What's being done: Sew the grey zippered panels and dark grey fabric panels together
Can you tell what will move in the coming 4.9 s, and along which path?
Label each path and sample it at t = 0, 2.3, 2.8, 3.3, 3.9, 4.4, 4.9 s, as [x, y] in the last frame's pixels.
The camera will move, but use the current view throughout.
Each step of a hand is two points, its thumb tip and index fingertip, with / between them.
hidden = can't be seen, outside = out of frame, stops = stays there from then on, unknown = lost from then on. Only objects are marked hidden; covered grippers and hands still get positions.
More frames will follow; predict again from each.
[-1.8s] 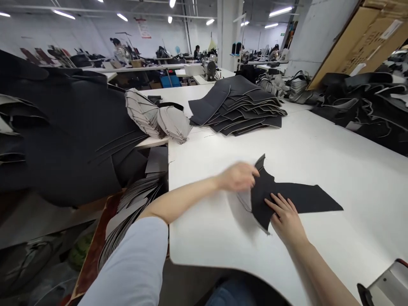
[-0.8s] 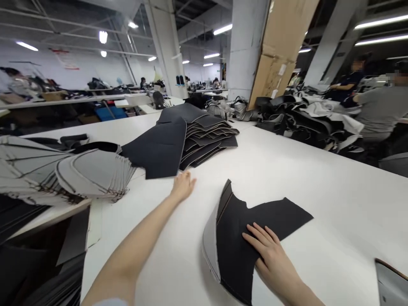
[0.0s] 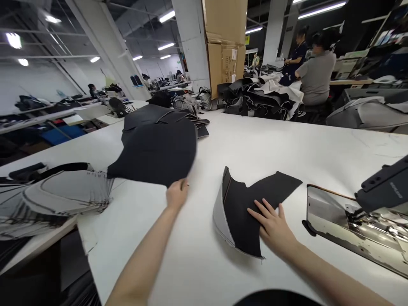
dark grey fabric panel with light grey curved end: [250, 208] [284, 244] outside outside outside outside outside
grey zippered panel with dark reverse side: [156, 153] hidden [239, 227] [325, 234] [331, 241] [341, 246] [352, 247]
right hand: [264, 222]/[247, 209] [319, 252]/[296, 230] outside/[327, 297] outside/[332, 295] outside/[340, 302] outside/[341, 304] outside/[343, 303]

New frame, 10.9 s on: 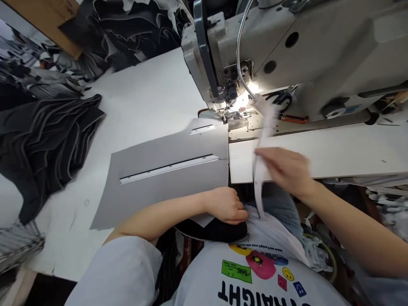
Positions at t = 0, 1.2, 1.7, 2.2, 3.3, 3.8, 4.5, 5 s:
dark grey fabric panel with light grey curved end: [217, 229] hidden [193, 200] [192, 198] [211, 211] [214, 201] [217, 195] [221, 199]
grey zippered panel with dark reverse side: [166, 173] hidden [188, 146] [189, 146] [176, 160] [174, 159] [176, 157] [174, 151]
narrow light grey fabric strip: [261, 157] [233, 182] [234, 183] [232, 185] [236, 195] [240, 199] [241, 209] hidden
right hand: [260, 161]/[249, 154] [223, 166]/[223, 142] [222, 164]/[222, 141] [223, 163]/[223, 143] [229, 161]/[227, 144] [226, 175]/[225, 179] [229, 187]/[221, 184] [231, 182]/[223, 182]

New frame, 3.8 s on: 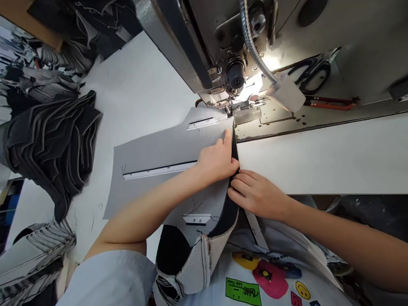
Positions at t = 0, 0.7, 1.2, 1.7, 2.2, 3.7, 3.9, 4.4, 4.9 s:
dark grey fabric panel with light grey curved end: [220, 223] [223, 212] [228, 219] [226, 199] [225, 195] [233, 185] [234, 183] [238, 186] [233, 183]
grey zippered panel with dark reverse side: [169, 170] [171, 167] [168, 161] [171, 150] [175, 149] [167, 149] [167, 149] [169, 151] [170, 144]
narrow light grey fabric strip: [252, 223] [254, 233] hidden hidden hidden hidden hidden hidden hidden
left hand: [229, 158]/[226, 129] [219, 146]/[230, 128] [223, 153]/[228, 127] [231, 144]/[229, 119] [221, 155]/[227, 133] [210, 113]/[212, 117] [216, 127]/[219, 124] [240, 148]/[229, 123] [227, 147]/[229, 121]
right hand: [234, 190]/[233, 192] [238, 202]/[227, 196] [239, 196]/[230, 195] [242, 190]/[229, 181] [239, 198]/[223, 195] [252, 176]/[236, 176] [253, 177]/[237, 175] [262, 176]/[247, 180] [256, 189]/[241, 184]

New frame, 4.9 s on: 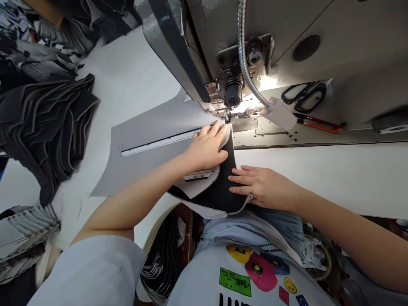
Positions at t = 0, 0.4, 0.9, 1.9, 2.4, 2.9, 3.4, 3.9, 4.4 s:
dark grey fabric panel with light grey curved end: [223, 189] [224, 189] [223, 186] [217, 172] [222, 162] [219, 154] [226, 146] [218, 142] [226, 141]
grey zippered panel with dark reverse side: [166, 144] [166, 146] [166, 144] [167, 135] [167, 131] [167, 126] [165, 126] [166, 121] [165, 122]
left hand: [221, 153]/[226, 128] [222, 154]/[226, 132] [220, 158]/[225, 129] [213, 154]/[224, 137] [217, 141]/[227, 129] [210, 143]/[222, 135] [214, 138]/[224, 127] [206, 135]/[221, 128] [211, 142]/[223, 131]
right hand: [244, 196]/[230, 190] [245, 195]/[234, 191] [243, 197]/[230, 191] [228, 204]/[220, 196] [224, 197]/[217, 182] [208, 184]/[207, 172] [224, 171]/[215, 162] [206, 163]/[204, 154] [215, 167]/[209, 154]

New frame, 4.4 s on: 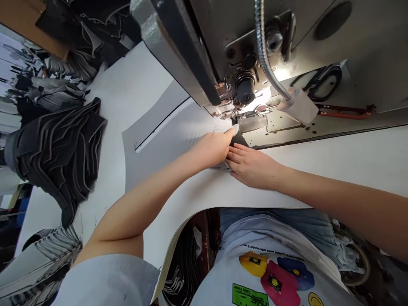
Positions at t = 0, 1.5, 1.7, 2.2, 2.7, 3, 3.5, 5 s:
grey zippered panel with dark reverse side: [172, 132] [170, 128] [169, 128] [169, 122] [169, 135] [170, 134] [173, 138] [170, 136]
left hand: [220, 146]/[231, 133] [213, 144]/[227, 136] [223, 138]/[231, 131] [211, 137]/[229, 130] [221, 140]/[232, 132] [223, 139]/[232, 135] [222, 143]/[229, 141] [227, 130]/[227, 136]
right hand: [228, 172]/[220, 159] [234, 170]/[224, 160] [224, 172]/[217, 158] [231, 165]/[220, 159] [228, 168]/[220, 155] [218, 183]/[215, 154] [212, 181]/[215, 157] [213, 168]/[216, 149]

